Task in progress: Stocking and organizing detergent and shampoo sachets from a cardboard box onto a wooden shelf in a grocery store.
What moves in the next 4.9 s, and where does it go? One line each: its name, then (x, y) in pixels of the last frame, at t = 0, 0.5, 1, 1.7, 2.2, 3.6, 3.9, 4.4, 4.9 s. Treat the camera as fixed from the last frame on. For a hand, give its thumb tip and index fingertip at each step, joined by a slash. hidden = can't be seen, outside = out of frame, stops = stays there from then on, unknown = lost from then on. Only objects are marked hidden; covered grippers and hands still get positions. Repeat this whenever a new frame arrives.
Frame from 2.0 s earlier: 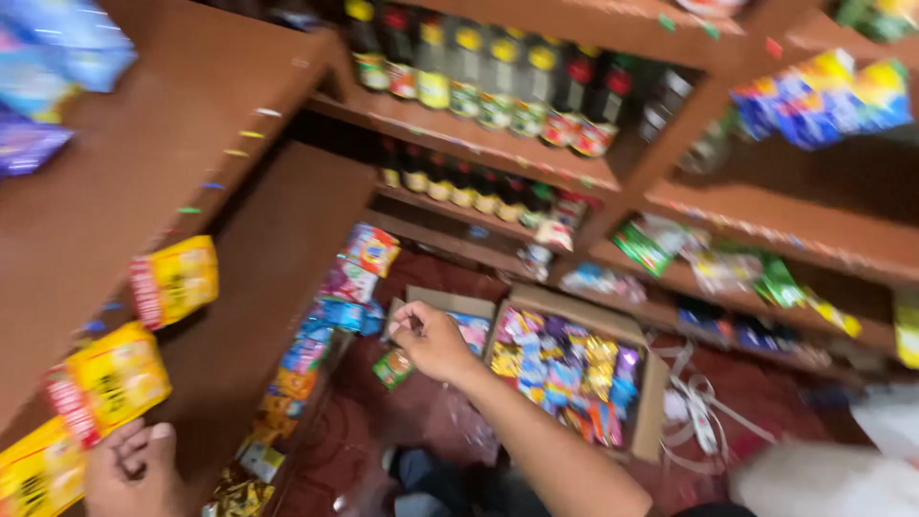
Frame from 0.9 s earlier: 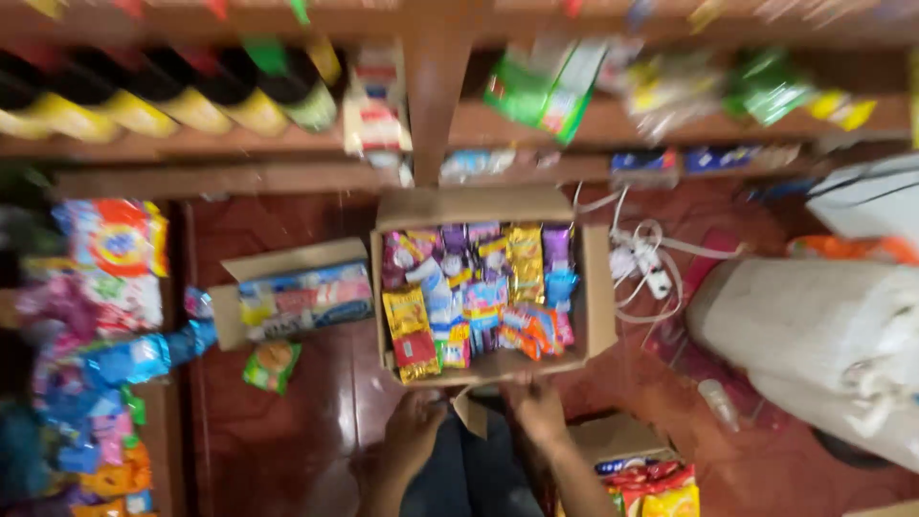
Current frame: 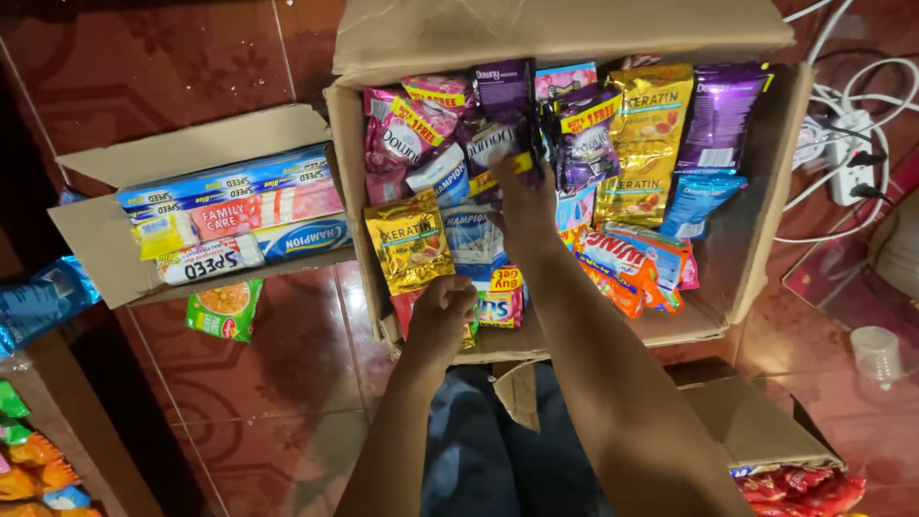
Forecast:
dark purple Downy sachet bundle: (497, 132) (505, 165) (479, 302) (453, 305) (473, 309) (500, 337) (473, 351) (490, 360) (508, 365)
small folded purple Downy sachet bundle: (586, 138) (586, 138) (586, 138) (586, 138) (586, 138) (586, 138) (586, 138) (489, 162) (505, 298)
left hand: (473, 291)/(472, 284) (460, 277)/(454, 266) (451, 292)/(460, 268) (381, 288)/(421, 286) (408, 269)/(431, 253) (485, 308)/(490, 294) (437, 328)/(453, 309) (469, 332)/(476, 309) (491, 342)/(485, 325)
right hand: (500, 163)/(520, 159) (514, 199)/(526, 190) (504, 347)/(517, 252) (521, 266)/(515, 242) (500, 299)/(489, 292) (486, 351)/(472, 322) (582, 162)/(575, 148) (509, 180)/(526, 160) (551, 307)/(541, 280)

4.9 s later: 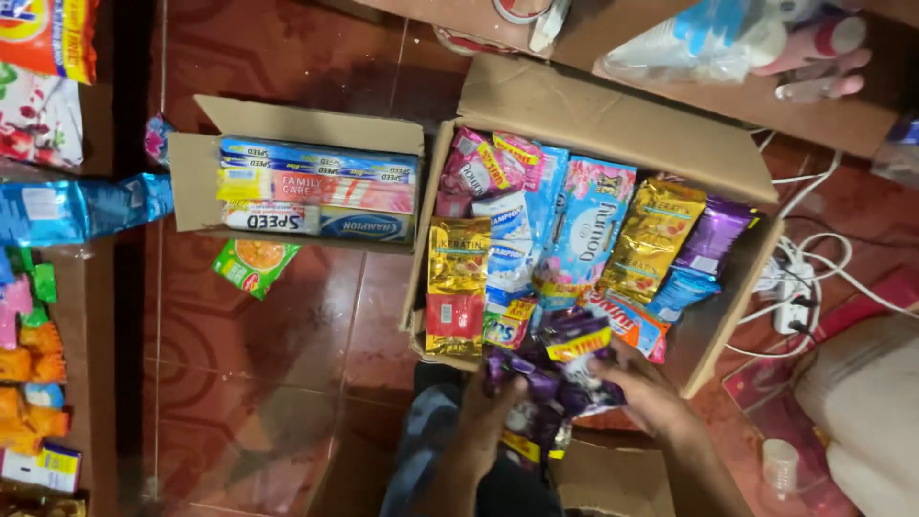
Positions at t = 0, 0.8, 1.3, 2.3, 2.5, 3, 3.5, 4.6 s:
dark purple Downy sachet bundle: (523, 406) (494, 515) outside hidden hidden hidden hidden hidden
small folded purple Downy sachet bundle: (580, 359) (583, 471) outside hidden hidden hidden hidden hidden
left hand: (522, 383)/(517, 363) (481, 470)/(463, 432) outside unknown
right hand: (591, 366)/(583, 333) (582, 435)/(585, 386) outside unknown

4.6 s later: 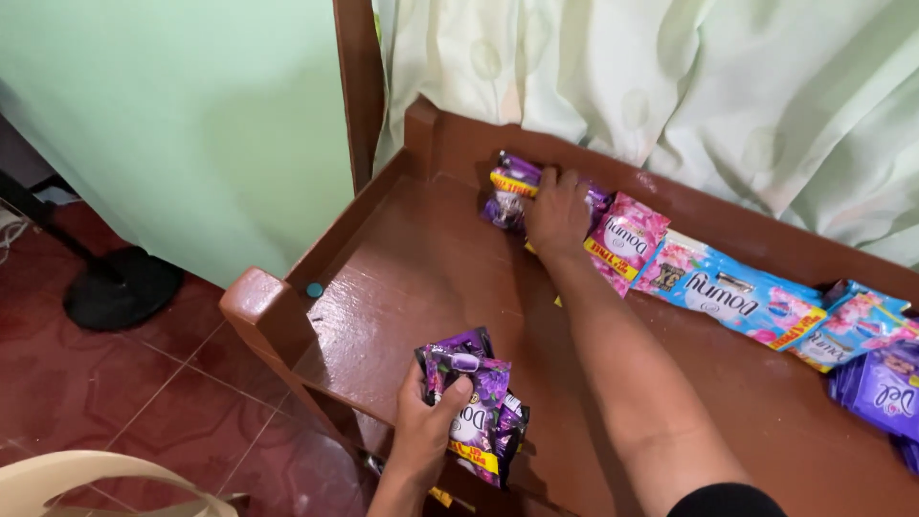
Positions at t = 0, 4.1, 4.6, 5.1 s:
dark purple Downy sachet bundle: (474, 406) (493, 188) (490, 198) (513, 192)
small folded purple Downy sachet bundle: (514, 192) (540, 205) stops
left hand: (467, 378)/(461, 358) (506, 198)/(451, 162) (470, 201)/(449, 157) (509, 201)/(482, 174)

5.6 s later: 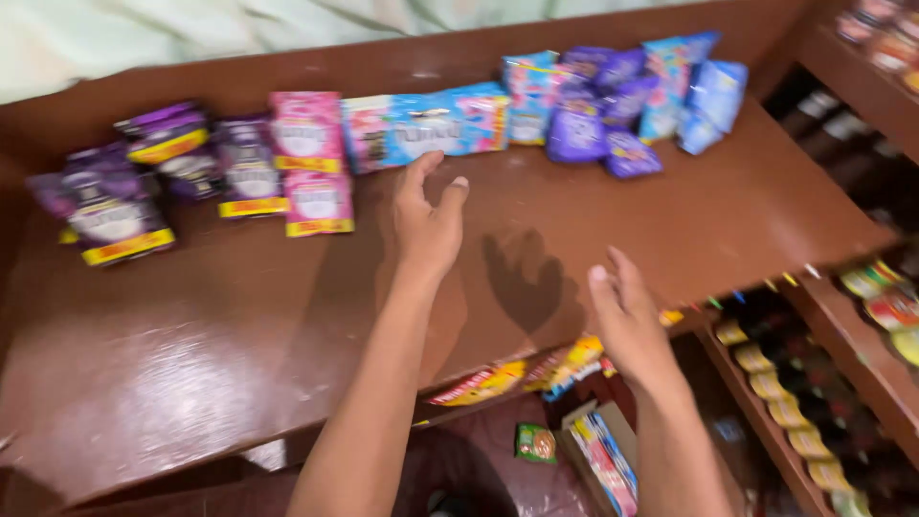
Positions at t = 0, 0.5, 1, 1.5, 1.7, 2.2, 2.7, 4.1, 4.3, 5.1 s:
left hand: (456, 181)/(436, 152) (722, 338)/(713, 300) outside outside outside outside outside outside outside outside
right hand: (596, 270)/(610, 249) (805, 389)/(798, 362) outside outside outside outside outside unknown

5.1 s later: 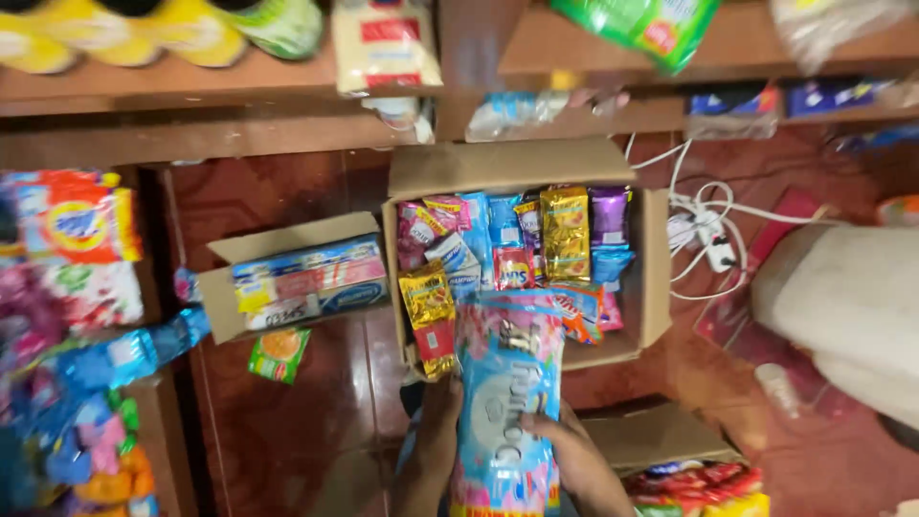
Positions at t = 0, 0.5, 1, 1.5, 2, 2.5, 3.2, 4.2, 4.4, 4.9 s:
stack of long blue Downy packs: (508, 405) outside hidden hidden hidden hidden hidden hidden hidden hidden
left hand: (455, 387)/(457, 360) outside/(382, 463) unknown
right hand: (527, 423)/(518, 394) outside/(496, 455) unknown

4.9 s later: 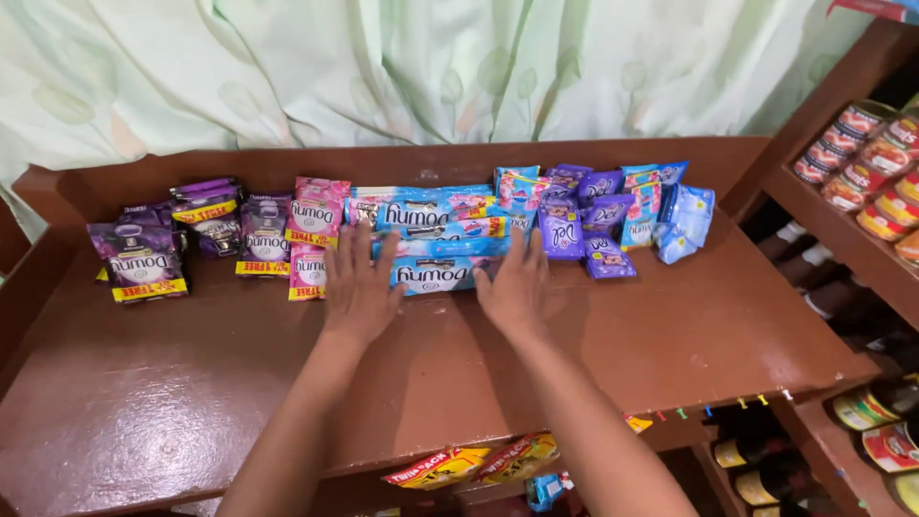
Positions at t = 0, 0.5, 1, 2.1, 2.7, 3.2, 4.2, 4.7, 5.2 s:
stack of long blue Downy packs: (435, 267) (434, 283) (427, 273) (438, 262) (442, 265) (457, 280) hidden hidden hidden
left hand: (402, 285)/(399, 234) (388, 259)/(382, 231) (440, 294)/(440, 256) (436, 309)/(442, 265) (461, 312)/(468, 261) (597, 348)/(590, 313) outside outside outside
right hand: (477, 274)/(513, 230) (489, 258)/(503, 257) (485, 264)/(511, 255) (463, 303)/(469, 277) (485, 321)/(488, 307) (610, 362)/(613, 358) outside outside outside

